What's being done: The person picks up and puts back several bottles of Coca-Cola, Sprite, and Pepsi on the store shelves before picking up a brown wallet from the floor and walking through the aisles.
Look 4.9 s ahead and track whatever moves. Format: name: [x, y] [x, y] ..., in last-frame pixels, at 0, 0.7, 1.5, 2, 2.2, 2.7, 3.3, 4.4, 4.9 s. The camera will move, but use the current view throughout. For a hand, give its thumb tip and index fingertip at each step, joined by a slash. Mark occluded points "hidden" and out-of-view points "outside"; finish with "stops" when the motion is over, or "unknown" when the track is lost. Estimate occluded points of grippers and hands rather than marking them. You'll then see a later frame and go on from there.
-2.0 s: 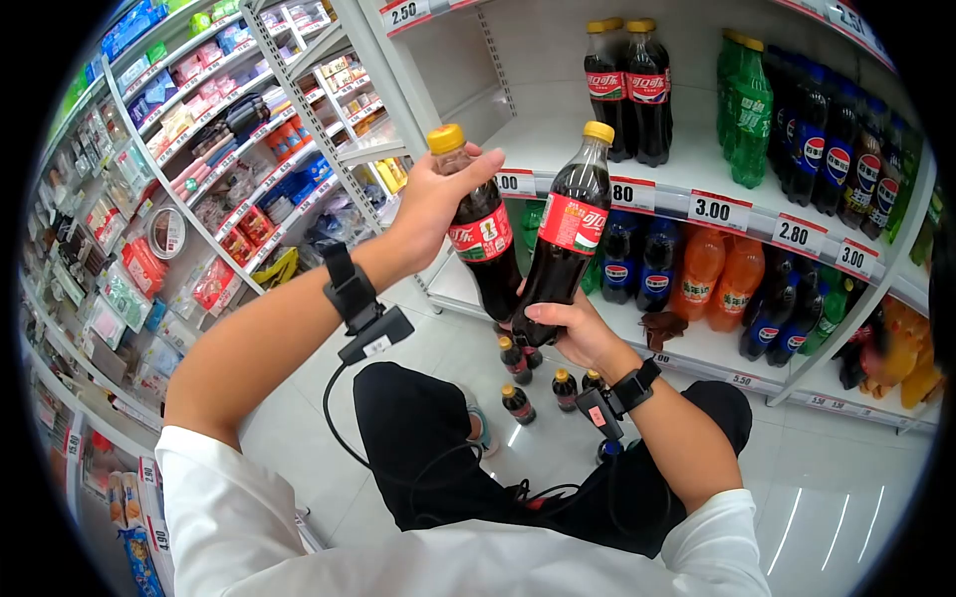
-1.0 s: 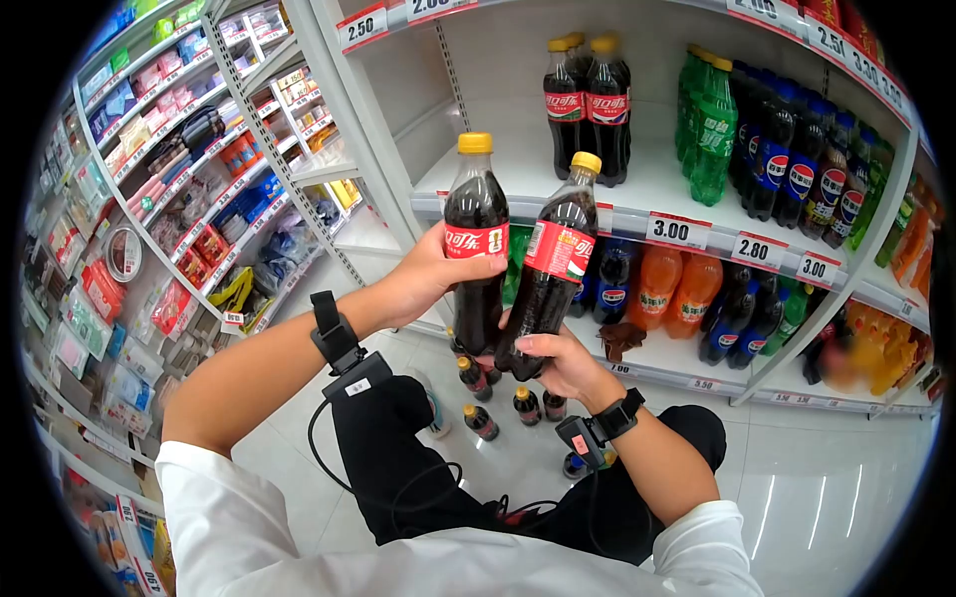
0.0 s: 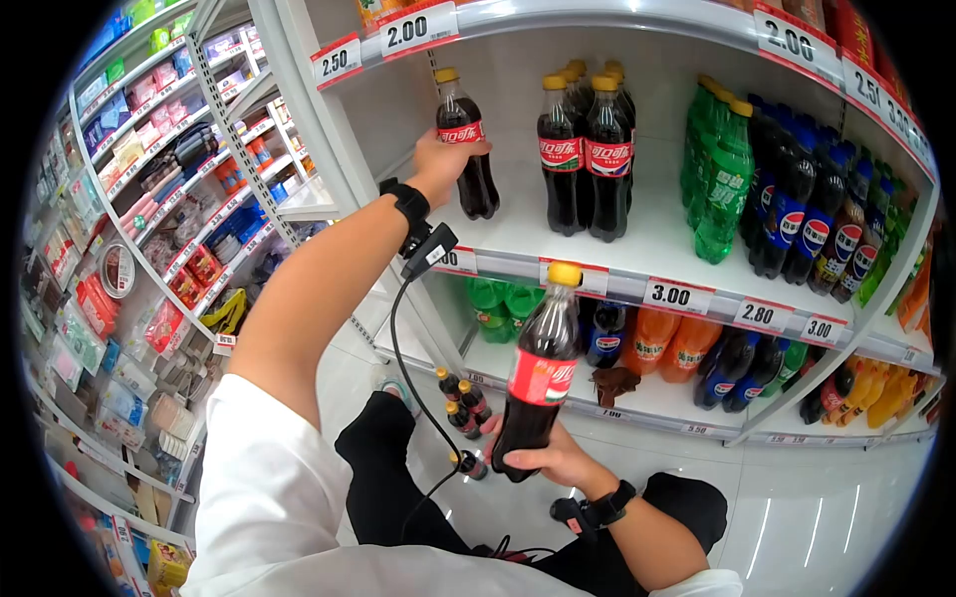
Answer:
yellow-capped Coca-Cola bottle: [465, 145] [507, 127] [478, 121] [474, 114] stops
yellow-capped Coca-Cola bottle: [541, 376] [514, 355] [502, 363] [504, 372] [513, 375] [498, 339] [449, 146] [494, 145] [497, 143]
left hand: [488, 143]/[469, 130] [525, 130]/[504, 119] [494, 119]/[475, 111] [495, 143]/[489, 139] [491, 265]/[509, 282] [514, 374]/[497, 320] [468, 147]/[447, 134] [498, 157]/[489, 134] [511, 185]/[500, 165]
right hand: [507, 456]/[493, 419] [493, 428]/[483, 406] [486, 432]/[475, 413] [480, 437]/[480, 413] [480, 430]/[489, 397] [479, 415]/[496, 381] [524, 375]/[518, 368] [514, 383]/[518, 385] [507, 386]/[510, 387]

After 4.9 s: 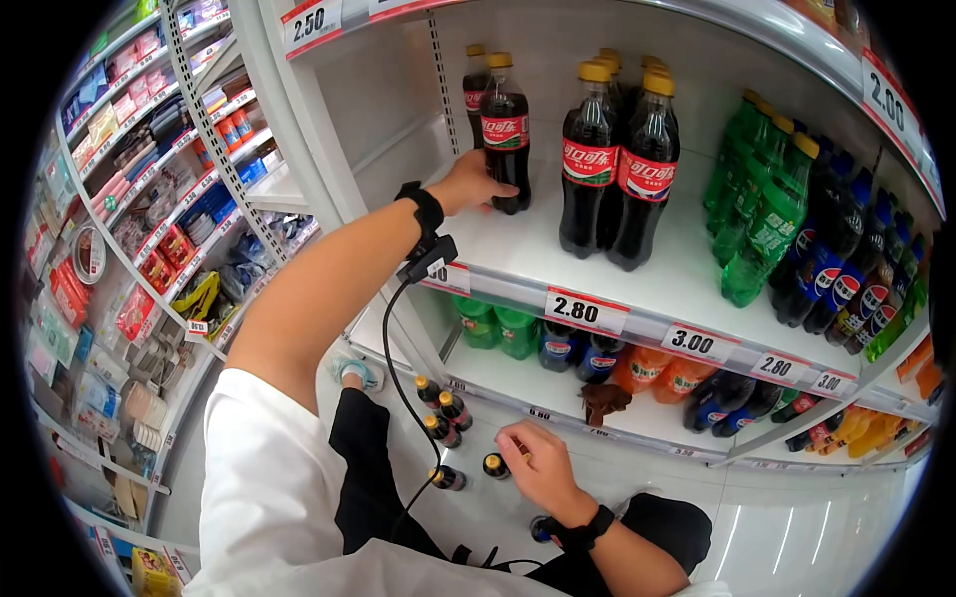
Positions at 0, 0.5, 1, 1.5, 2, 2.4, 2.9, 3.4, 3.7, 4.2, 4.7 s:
yellow-capped Coca-Cola bottle: [505, 136] [524, 114] [525, 106] [527, 115] stops
yellow-capped Coca-Cola bottle: [525, 461] [525, 461] [525, 461] [525, 461] [525, 461] [525, 461] [525, 461] [513, 470] [513, 476] [453, 508] [478, 529]
yellow-capped Coca-Cola bottle: [496, 466] [496, 466] [496, 466] [496, 466] [496, 466] [496, 466] [496, 466] [496, 459] [494, 455] [425, 471] [449, 486]
left hand: [518, 189]/[506, 162] [533, 160]/[515, 149] [538, 148]/[518, 139] [526, 147]/[522, 136] [421, 428]/[424, 426] [431, 458]/[433, 455] [429, 455]/[431, 451] [425, 452]/[428, 448] [443, 466]/[448, 461] [412, 463]/[461, 458] [415, 476]/[460, 478]
right hand: [501, 435]/[504, 434] [497, 444]/[499, 443] [495, 443]/[500, 442] [503, 440]/[508, 439] [506, 431]/[515, 431] [537, 476]/[545, 473] [497, 467]/[495, 439] [483, 460]/[485, 446] [483, 458]/[489, 444] [397, 483]/[406, 465] [370, 508]/[372, 485]

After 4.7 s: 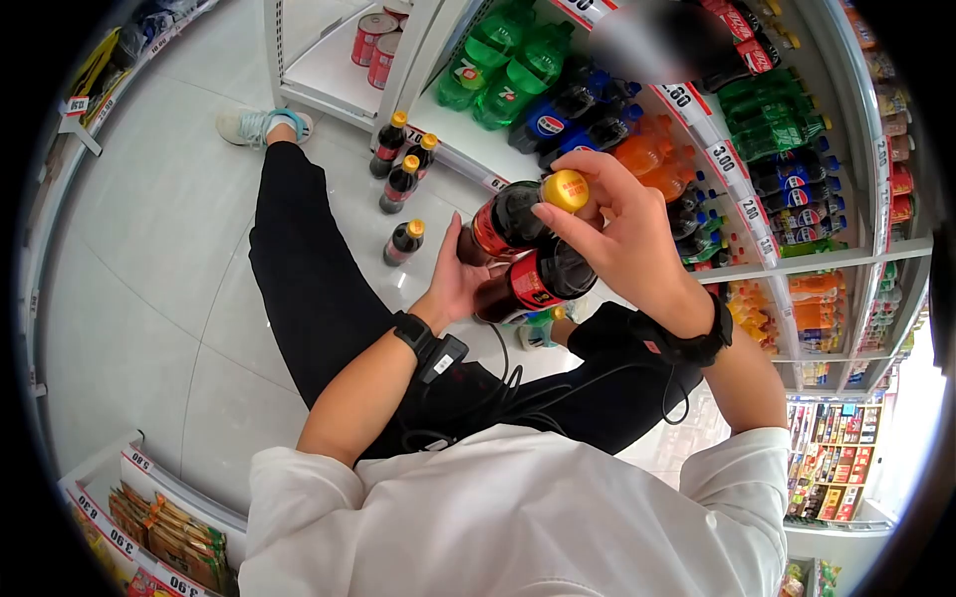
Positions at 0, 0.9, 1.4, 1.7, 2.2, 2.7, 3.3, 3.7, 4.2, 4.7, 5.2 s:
yellow-capped Coca-Cola bottle: [538, 281] [513, 244] [495, 236] [497, 229] [493, 212] [638, 113] outside outside outside stops
yellow-capped Coca-Cola bottle: [512, 221] [461, 163] [441, 168] [447, 167] [449, 170] [436, 228] [447, 253] [442, 246] [454, 248] [461, 254] [447, 241]
left hand: [456, 210]/[511, 217] [418, 193]/[465, 204] [406, 183]/[448, 193] [422, 192]/[460, 190] [399, 185]/[444, 180] [376, 186]/[419, 180] [401, 173]/[442, 185] [393, 167]/[431, 176] [402, 173]/[436, 182] [407, 181]/[436, 188] [414, 174]/[449, 184]
right hand: [545, 209]/[562, 171] [534, 165]/[544, 128] [485, 269]/[502, 160] [490, 254]/[498, 161] [449, 260]/[464, 204] [592, 137]/[608, 100] outside outside outside outside outside

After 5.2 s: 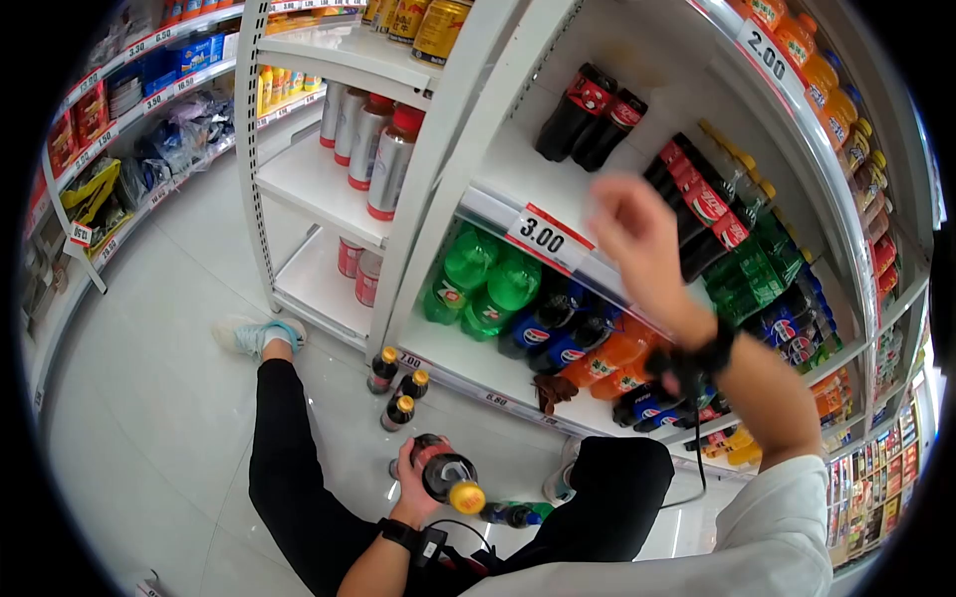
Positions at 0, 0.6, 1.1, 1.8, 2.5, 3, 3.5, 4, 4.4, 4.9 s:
yellow-capped Coca-Cola bottle: [447, 475] [497, 446] [499, 433] [673, 171] [617, 138] [614, 135] [613, 133] [614, 136] [614, 137] hidden
left hand: [407, 433]/[442, 438] [424, 441]/[453, 439] [449, 459]/[442, 425] [451, 454]/[450, 420] [436, 440]/[448, 423] [438, 441]/[450, 424] [441, 441]/[451, 427] [437, 438]/[449, 427] [437, 438]/[448, 428] [379, 423]/[396, 430]
right hand: [585, 214]/[590, 193] [486, 472]/[488, 440] [481, 461]/[496, 422] [651, 197]/[681, 144] [613, 117]/[629, 114] [611, 115]/[632, 112] [610, 129]/[639, 131] [588, 157]/[597, 158] [600, 158]/[614, 172] [490, 448]/[483, 435]

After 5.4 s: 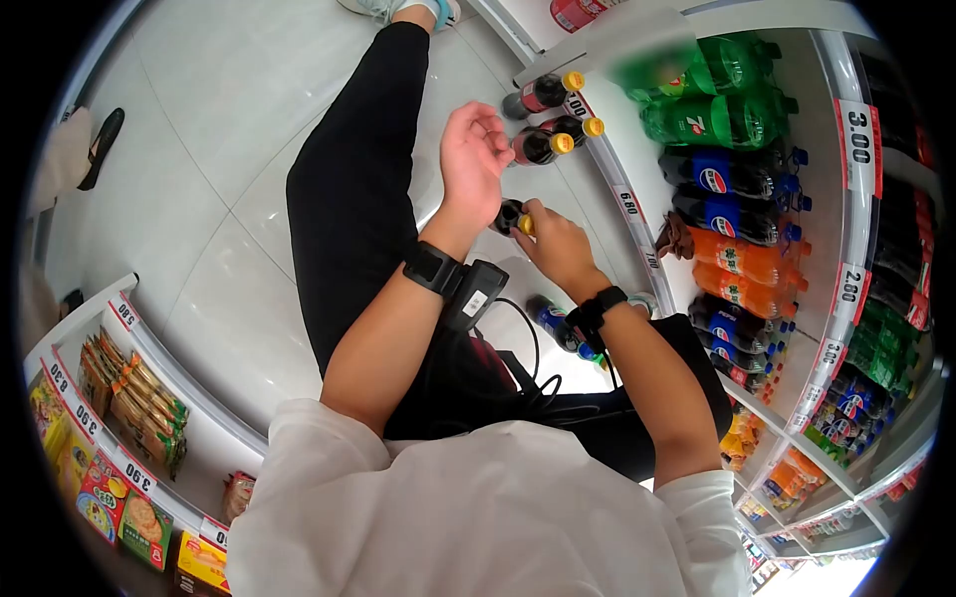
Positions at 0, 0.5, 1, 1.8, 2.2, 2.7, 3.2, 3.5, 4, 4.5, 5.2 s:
yellow-capped Coca-Cola bottle: [509, 218] [609, 229] [646, 221] [697, 209] [922, 280] hidden hidden hidden hidden hidden hidden
left hand: [470, 100]/[489, 110] [563, 168]/[572, 175] [588, 191]/[600, 203] [615, 254]/[648, 234] [587, 187]/[622, 192] [574, 188]/[602, 189] [569, 180]/[596, 181] [570, 179]/[597, 180] [569, 179]/[596, 182] [567, 174]/[592, 177] [546, 184]/[549, 188]
right hand: [516, 232]/[529, 205] [680, 221]/[682, 234] [710, 248]/[738, 221] [691, 264]/[722, 221] unknown

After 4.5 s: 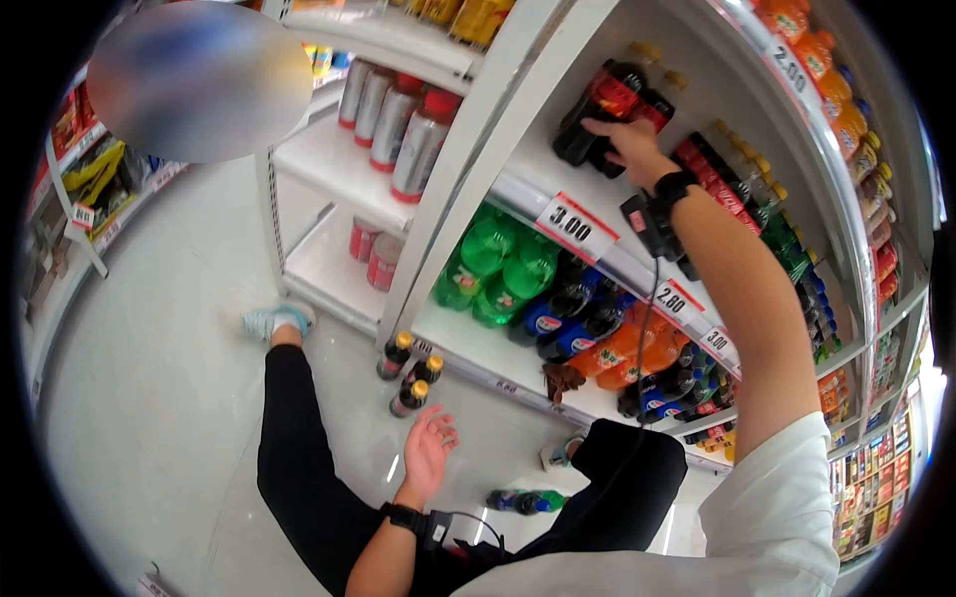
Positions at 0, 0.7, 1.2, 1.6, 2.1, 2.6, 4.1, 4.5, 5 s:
yellow-capped Coca-Cola bottle: [408, 398] [408, 398] [405, 402] [425, 417] [479, 392] [498, 408] [657, 143] [646, 139] [642, 135]
left hand: [421, 415]/[441, 404] [419, 424]/[424, 425] [414, 422]/[419, 422] [402, 425]/[408, 429] [412, 406]/[440, 409] [423, 423]/[442, 411] [442, 421]/[458, 416] stops
right hand: [588, 116]/[605, 119] [431, 403]/[426, 380] [413, 400]/[423, 387] [445, 418]/[441, 395] [497, 397]/[499, 351] [486, 468]/[498, 396] [650, 137]/[661, 134] [637, 133]/[650, 134] [630, 132]/[643, 131]

